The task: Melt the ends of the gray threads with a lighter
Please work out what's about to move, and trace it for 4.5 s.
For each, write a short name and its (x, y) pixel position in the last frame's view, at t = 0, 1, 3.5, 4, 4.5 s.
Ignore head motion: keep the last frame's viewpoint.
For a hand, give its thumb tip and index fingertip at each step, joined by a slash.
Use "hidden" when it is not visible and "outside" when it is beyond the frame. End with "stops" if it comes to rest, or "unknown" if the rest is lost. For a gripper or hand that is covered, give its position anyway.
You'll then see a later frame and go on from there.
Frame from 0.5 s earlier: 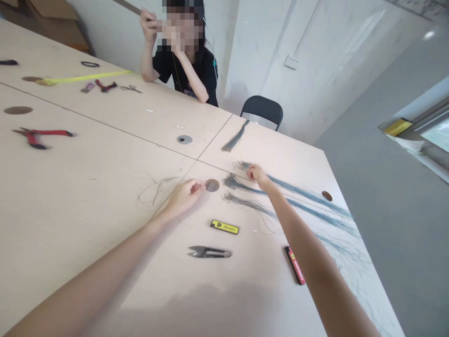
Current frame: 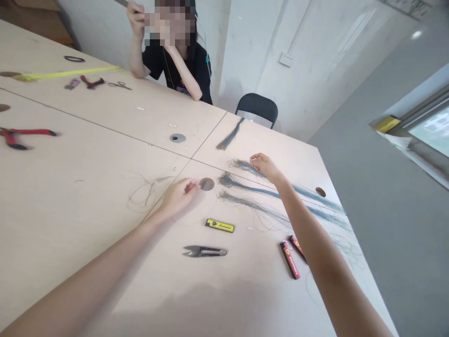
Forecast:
left hand: (198, 187)/(197, 190) (198, 187)/(197, 189) (243, 203)/(222, 205) (232, 189)/(217, 193) (284, 243)/(262, 246)

